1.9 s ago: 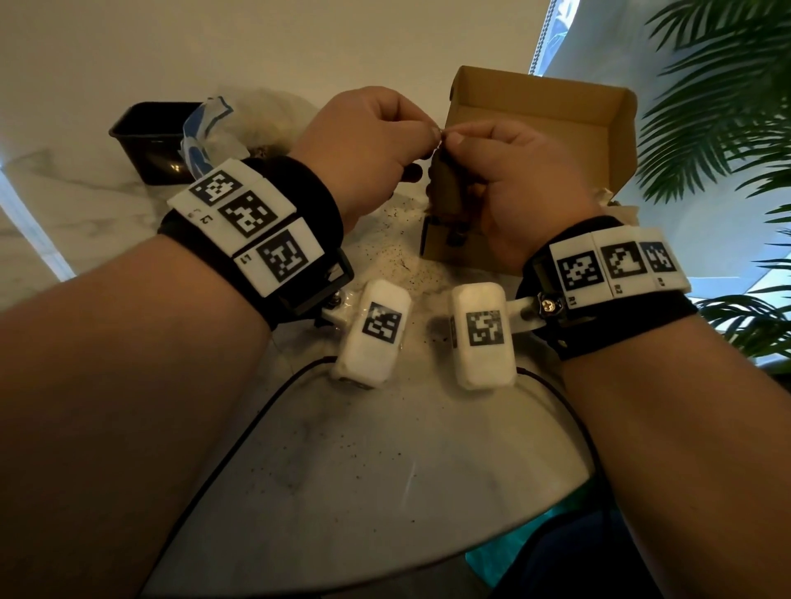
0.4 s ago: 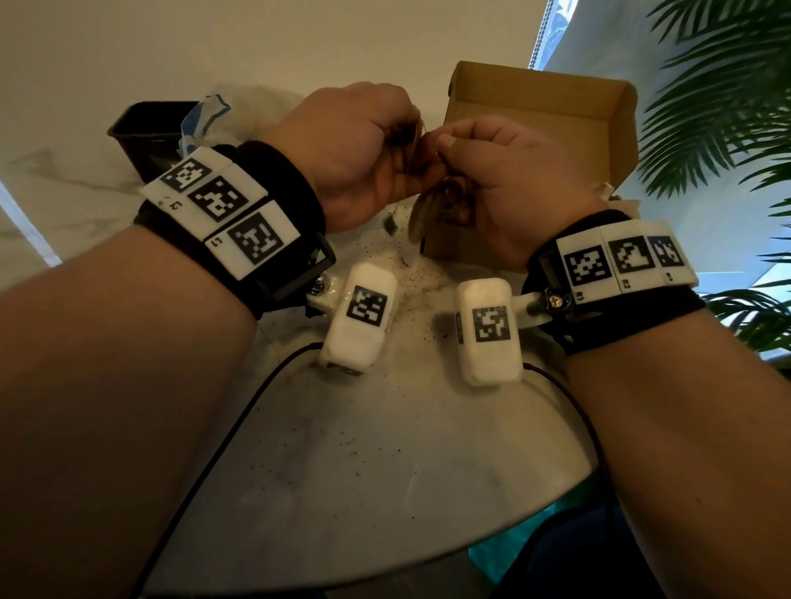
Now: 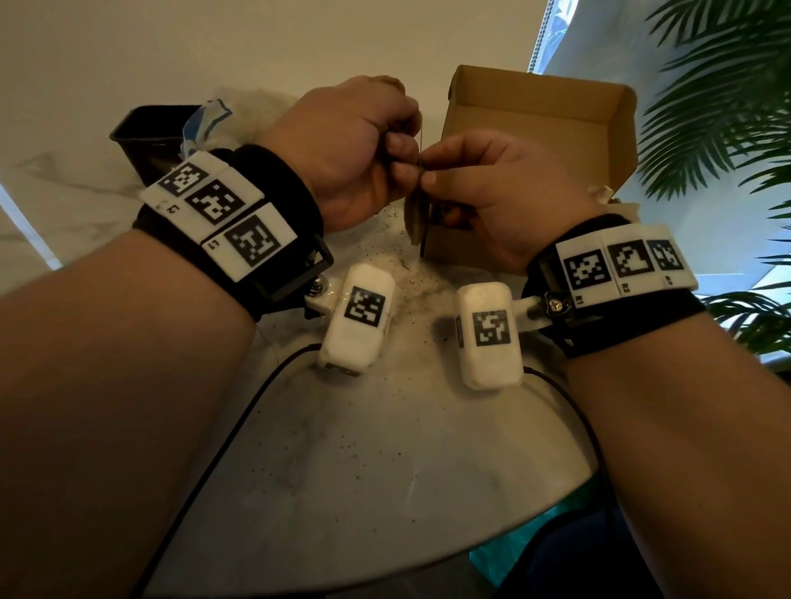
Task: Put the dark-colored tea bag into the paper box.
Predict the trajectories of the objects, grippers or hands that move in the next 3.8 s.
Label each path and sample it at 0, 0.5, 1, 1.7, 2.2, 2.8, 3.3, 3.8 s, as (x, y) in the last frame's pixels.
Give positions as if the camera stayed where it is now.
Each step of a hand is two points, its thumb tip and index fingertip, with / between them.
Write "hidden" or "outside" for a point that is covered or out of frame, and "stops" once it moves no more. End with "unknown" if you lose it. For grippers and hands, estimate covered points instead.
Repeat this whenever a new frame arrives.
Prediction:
dark brown tea bag: (417, 215) (453, 188) (498, 135) (489, 152) (455, 168) stops
left hand: (407, 117)/(395, 111) (413, 124)/(403, 101) (408, 163)/(420, 160) (445, 195)/(457, 185) (442, 134)/(440, 132) (430, 133)/(435, 135) (431, 135)/(435, 144) (433, 162)/(434, 159)
right hand: (420, 181)/(418, 163) (459, 164)/(431, 155) (507, 119)/(500, 80) (495, 126)/(485, 108) (454, 144)/(448, 120) (459, 151)/(457, 121) (455, 155)/(448, 126) (455, 152)/(452, 127)

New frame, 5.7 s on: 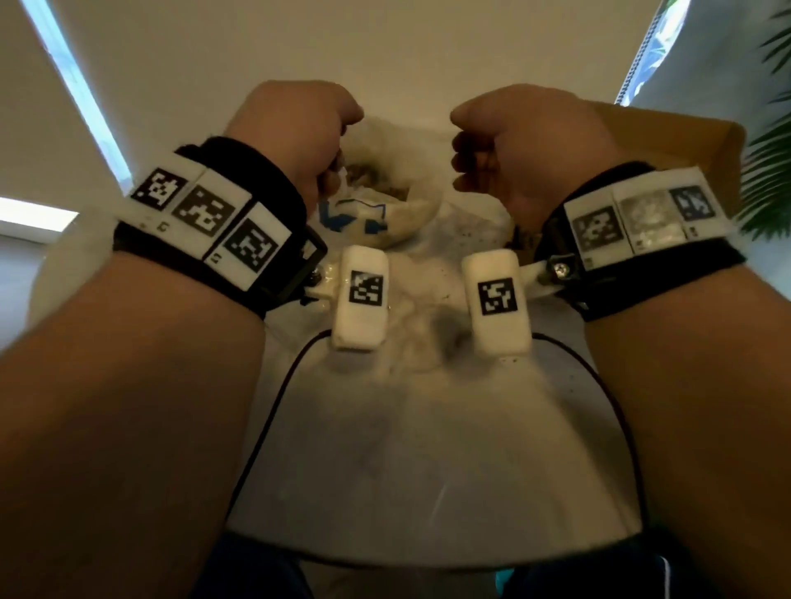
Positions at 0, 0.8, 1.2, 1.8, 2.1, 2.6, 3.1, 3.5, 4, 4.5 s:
translucent plastic bag with blue print: (383, 185) (370, 172) (364, 165) (376, 161) (375, 162) (375, 161) (385, 158) (372, 166) stops
bunch of brown tea bags: hidden hidden hidden hidden hidden hidden hidden (389, 180) (389, 153) (418, 84)
right hand: (455, 118)/(453, 129) (391, 217)/(394, 201) (387, 216)/(385, 155) (392, 202)/(388, 197) (399, 203)/(396, 169) (388, 202)/(378, 195) (382, 208)/(372, 200) (387, 185)/(389, 190) (399, 153)/(403, 144) (439, 86)/(444, 77)

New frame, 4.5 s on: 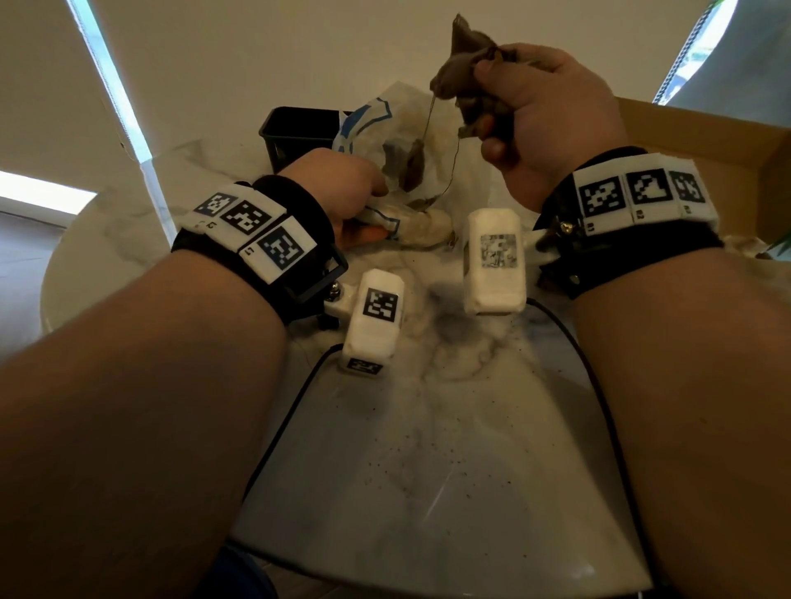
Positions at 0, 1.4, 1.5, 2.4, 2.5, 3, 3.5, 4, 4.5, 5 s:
translucent plastic bag with blue print: (402, 161) (420, 121) stops
bunch of brown tea bags: (463, 72) (547, 68) (525, 112) (490, 178) (489, 171) (491, 173) (483, 177) (490, 192) (478, 172) (474, 178)
dark brown tea bag with pale tag: hidden hidden hidden hidden hidden hidden (561, 119) (566, 108) (554, 127) (556, 144)
left hand: (387, 193)/(377, 186) (486, 145)/(508, 141) (501, 139)/(519, 142) (514, 134)/(530, 161) (508, 146)/(528, 161) (504, 153)/(525, 168) (492, 169)/(506, 163) (513, 165)/(516, 169) (494, 126)/(494, 139) (498, 135)/(492, 148)
right hand: (487, 75)/(493, 65) (586, 62)/(558, 60) (562, 101)/(543, 102) (515, 175)/(509, 151) (528, 164)/(510, 144) (521, 163)/(518, 149) (584, 120)/(557, 122) (590, 109)/(550, 108) (575, 124)/(540, 125) (559, 129)/(522, 133)

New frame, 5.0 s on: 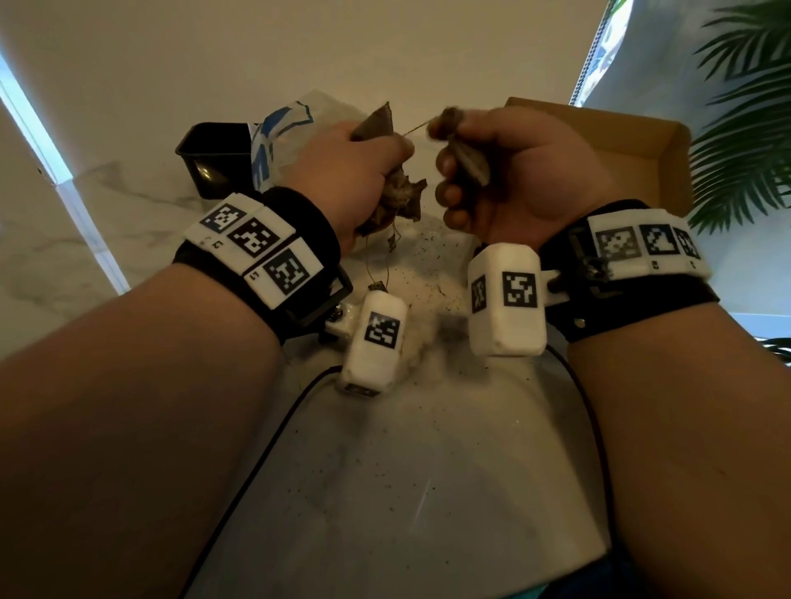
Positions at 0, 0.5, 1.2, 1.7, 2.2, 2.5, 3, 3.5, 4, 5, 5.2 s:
bunch of brown tea bags: (393, 185) (405, 203) (411, 218) (409, 218) (407, 198) (432, 213) (449, 264) (453, 266) (453, 232) (434, 210) (429, 208)
dark brown tea bag with pale tag: (462, 148) (484, 116) (478, 114) (491, 120) (450, 150) (525, 170) (559, 249) hidden hidden hidden hidden
left hand: (409, 142)/(406, 155) (418, 179)/(419, 173) (442, 183)/(433, 195) (446, 182)/(438, 192) (438, 147)/(432, 156) (461, 169)/(455, 187) (484, 247)/(479, 257) (481, 249)/(477, 260) (454, 200)/(473, 206) (458, 167)/(467, 176) (446, 142)/(462, 170)
right hand: (460, 134)/(427, 139) (498, 96)/(468, 85) (485, 102)/(464, 85) (497, 111)/(479, 105) (453, 128)/(447, 136) (516, 158)/(516, 142) (543, 250)/(547, 231) (529, 225)/(542, 252) (515, 148)/(513, 164) (482, 190)/(480, 162) (494, 178)/(491, 170)

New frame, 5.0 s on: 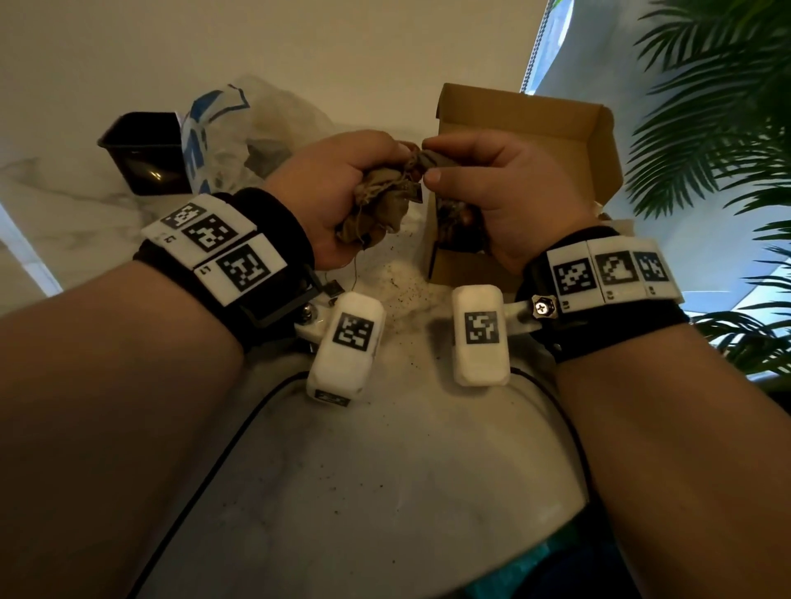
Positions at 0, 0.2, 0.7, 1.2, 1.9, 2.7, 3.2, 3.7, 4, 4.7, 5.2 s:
bunch of brown tea bags: (381, 200) (375, 198) (396, 230) (404, 226) (401, 260) (387, 207) (380, 203) (394, 226) (392, 230) (397, 254) (396, 241)
dark brown tea bag: (433, 163) (445, 168) (445, 166) (444, 162) (452, 212) hidden hidden hidden hidden hidden hidden
dark brown tea bag: hidden hidden hidden hidden hidden hidden hidden (406, 179) (440, 159) (456, 171) (454, 176)
left hand: (401, 154)/(413, 164) (388, 128)/(406, 157) (428, 177)/(437, 178) (428, 166)/(437, 172) (432, 231)/(432, 240) (374, 122)/(411, 176) (359, 120)/(393, 167) (384, 133)/(409, 185) (390, 183)/(393, 190) (449, 192)/(441, 203) (432, 164)/(437, 180)
right hand: (426, 177)/(424, 148) (437, 164)/(434, 156) (444, 155)/(440, 150) (446, 164)/(443, 155) (453, 224)/(452, 218) (482, 160)/(467, 148) (408, 177)/(407, 146) (419, 150)/(408, 167) (467, 115)/(451, 131) (477, 114)/(462, 134) (473, 119)/(459, 139)

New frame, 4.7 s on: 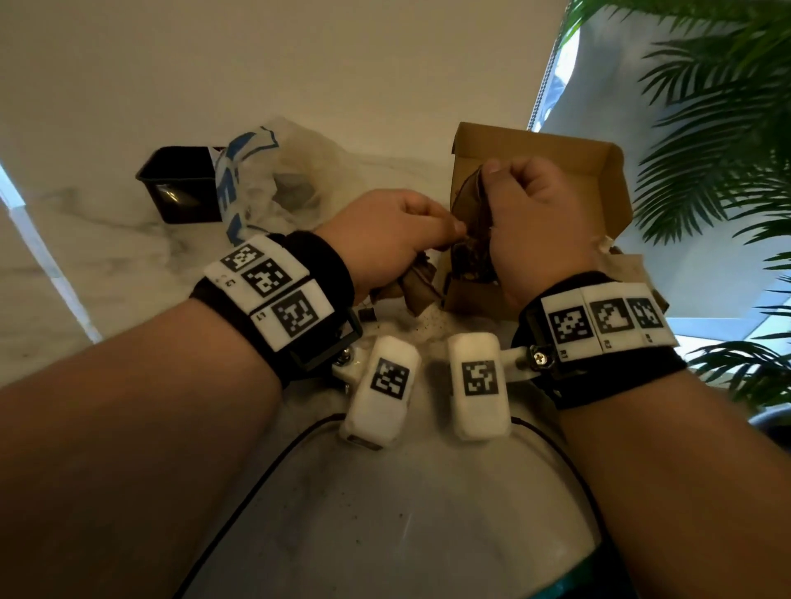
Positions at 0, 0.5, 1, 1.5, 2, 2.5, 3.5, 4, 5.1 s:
bunch of brown tea bags: (414, 284) (413, 272) (412, 267) (415, 273) (407, 269) (412, 259) (404, 247) (390, 265) (395, 283)
dark brown tea bag: (471, 207) (469, 212) (463, 217) (467, 221) (484, 203) (480, 211) (460, 206) (512, 191) (498, 190)
left hand: (464, 227)/(457, 236) (449, 201)/(453, 215) (446, 197)/(448, 207) (455, 207)/(456, 213) (442, 198)/(444, 212) (448, 186)/(449, 191) (421, 173)/(431, 186) (421, 201)/(430, 213) (452, 238)/(455, 234)
right hand: (492, 156)/(477, 174) (488, 160)/(474, 178) (473, 167)/(467, 185) (471, 159)/(448, 184) (480, 183)/(468, 179) (475, 174)/(465, 180) (472, 183)/(464, 183) (533, 172)/(527, 161) (499, 174)/(498, 153)

